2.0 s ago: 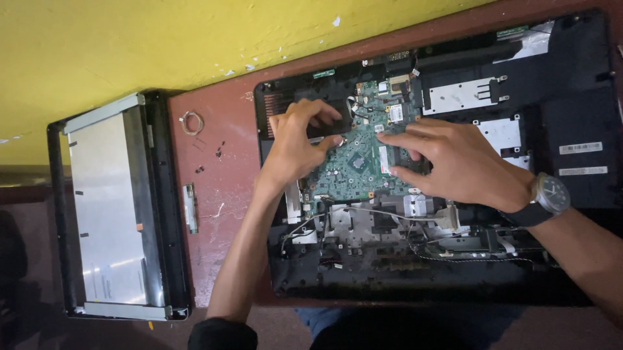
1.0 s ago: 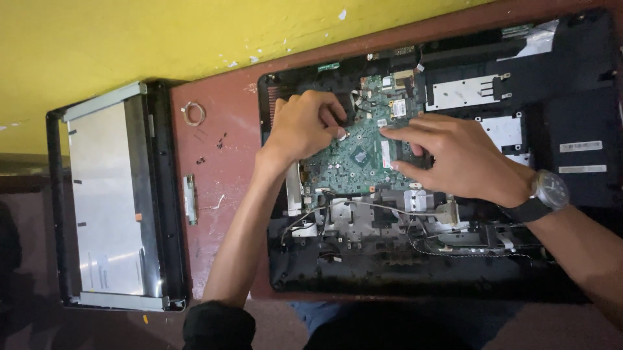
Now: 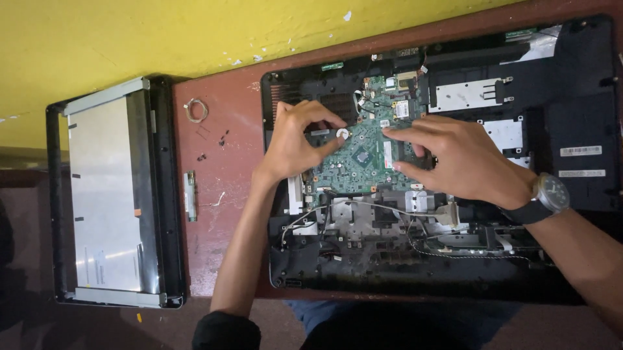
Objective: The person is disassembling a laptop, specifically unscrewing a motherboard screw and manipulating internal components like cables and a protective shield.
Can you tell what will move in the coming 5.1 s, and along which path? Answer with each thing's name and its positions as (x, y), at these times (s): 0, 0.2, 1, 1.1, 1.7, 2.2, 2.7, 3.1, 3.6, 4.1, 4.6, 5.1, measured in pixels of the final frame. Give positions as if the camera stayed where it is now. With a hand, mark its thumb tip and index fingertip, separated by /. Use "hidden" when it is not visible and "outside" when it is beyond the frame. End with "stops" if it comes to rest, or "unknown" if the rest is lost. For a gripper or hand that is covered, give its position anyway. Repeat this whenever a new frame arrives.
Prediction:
left hand: (341, 143)/(343, 127) (342, 144)/(344, 129) (345, 137)/(340, 132) (345, 136)/(341, 132) (336, 152)/(337, 138) (346, 157)/(341, 142) (216, 170)/(213, 163) (192, 198)/(174, 177) (188, 207)/(172, 180) (189, 207)/(166, 180) (193, 201)/(166, 177) (321, 170)/(322, 150)
right hand: (398, 167)/(393, 141) (398, 166)/(393, 140) (396, 167)/(392, 140) (397, 167)/(393, 140) (396, 166)/(391, 140) (398, 167)/(392, 140) (397, 166)/(384, 132) (399, 164)/(385, 133) stops

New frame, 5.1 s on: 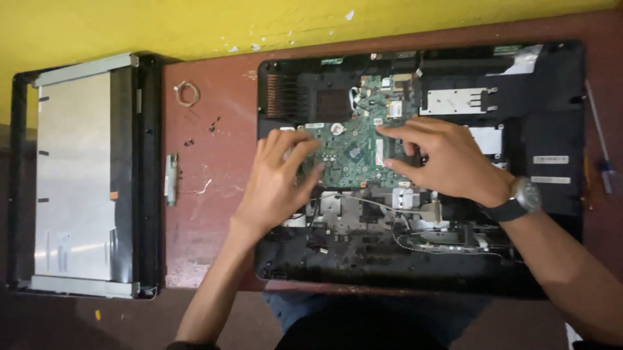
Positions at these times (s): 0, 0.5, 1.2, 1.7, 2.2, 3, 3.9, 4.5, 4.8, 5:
silver metal shield plate: hidden outside outside outside outside outside (373, 230) (306, 157) (282, 105) (286, 111)
left hand: (316, 168)/(319, 148) (340, 151)/(348, 133) (339, 162)/(344, 139) (340, 165)/(344, 136) (341, 166)/(342, 139) (347, 168)/(344, 141) (340, 172)/(352, 152) (296, 129)/(296, 123) (232, 97)/(238, 92) (231, 106)/(236, 89)
right hand: (388, 163)/(384, 137) (389, 164)/(381, 151) (422, 139)/(415, 99) outside outside outside (475, 165)/(480, 168) (383, 173)/(379, 163) (443, 68)/(440, 62) (438, 48)/(432, 35)

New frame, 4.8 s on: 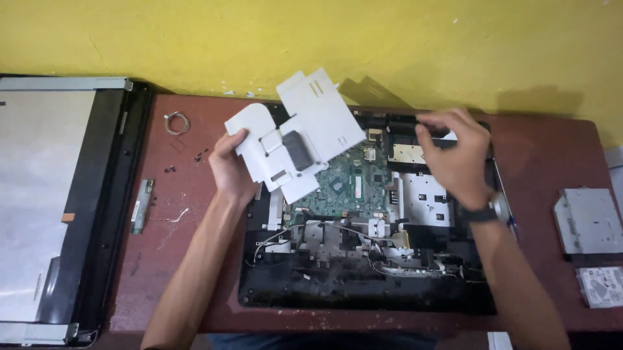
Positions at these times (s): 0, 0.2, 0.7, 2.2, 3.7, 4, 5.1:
silver metal shield plate: (294, 138) (287, 147) (283, 160) (281, 162) (285, 164) (286, 163) (308, 168)
left hand: (250, 126)/(254, 124) (237, 136)/(241, 124) (234, 140)/(236, 127) (235, 139)/(238, 136) (236, 141)/(237, 140) (239, 142)/(239, 141) (268, 144)/(269, 146)
right hand: (417, 126)/(417, 121) (410, 114)/(407, 104) (398, 116)/(392, 106) (394, 112)/(391, 104) (390, 110)/(394, 104) (393, 108)/(395, 102) (400, 108)/(400, 99)

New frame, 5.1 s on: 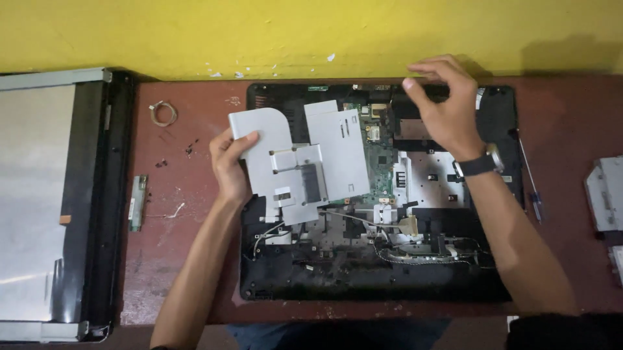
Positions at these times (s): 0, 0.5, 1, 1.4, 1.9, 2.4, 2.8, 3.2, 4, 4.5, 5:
silver metal shield plate: (302, 161) (318, 164) (322, 161) (337, 144) (339, 150) stops
left hand: (256, 137)/(257, 139) (276, 136)/(278, 145) (275, 131)/(284, 137) (277, 133)/(275, 92) (288, 133)/(281, 97) (303, 138)/(295, 104) (315, 148)/(304, 110) (309, 157)/(299, 107) (300, 168)/(302, 109) (301, 169)/(306, 116) (303, 169)/(316, 134)
right hand: (405, 83)/(405, 73) (364, 209)/(352, 132) (365, 208)/(363, 135) (381, 196)/(382, 120) (384, 198)/(379, 122) (380, 195)/(372, 121) (382, 197)/(376, 121) (383, 196)/(379, 122) (381, 197)/(372, 126) (382, 200)/(371, 126) (381, 197)/(368, 131)

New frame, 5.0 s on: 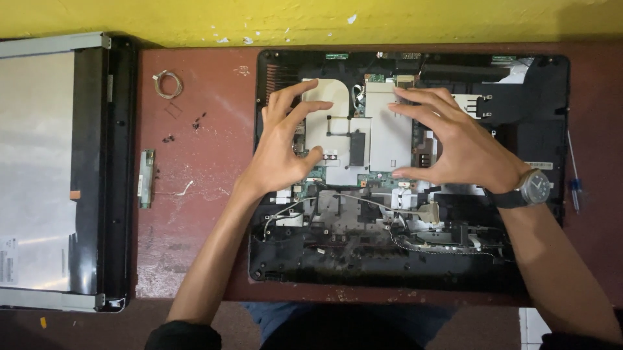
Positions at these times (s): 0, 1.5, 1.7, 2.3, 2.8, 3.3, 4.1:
left hand: (314, 150)/(329, 111) (333, 169)/(346, 108) (330, 172)/(345, 105) (334, 178)/(347, 107) (335, 180)/(353, 116) (338, 181)/(360, 138) (339, 179)/(363, 153)
right hand: (398, 181)/(388, 107) (397, 173)/(388, 114) (396, 170)/(384, 120) (396, 182)/(384, 125) (391, 173)/(381, 128) (389, 171)/(380, 125) (465, 144)/(470, 77)

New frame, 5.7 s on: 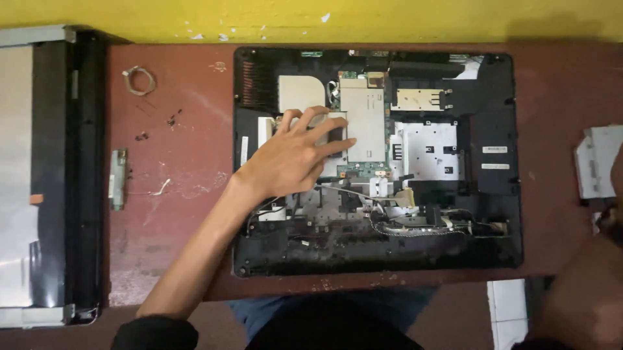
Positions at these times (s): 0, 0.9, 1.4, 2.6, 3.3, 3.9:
orange-handled screwdriver: hidden hidden (554, 149) (463, 111) (429, 112) (414, 103)

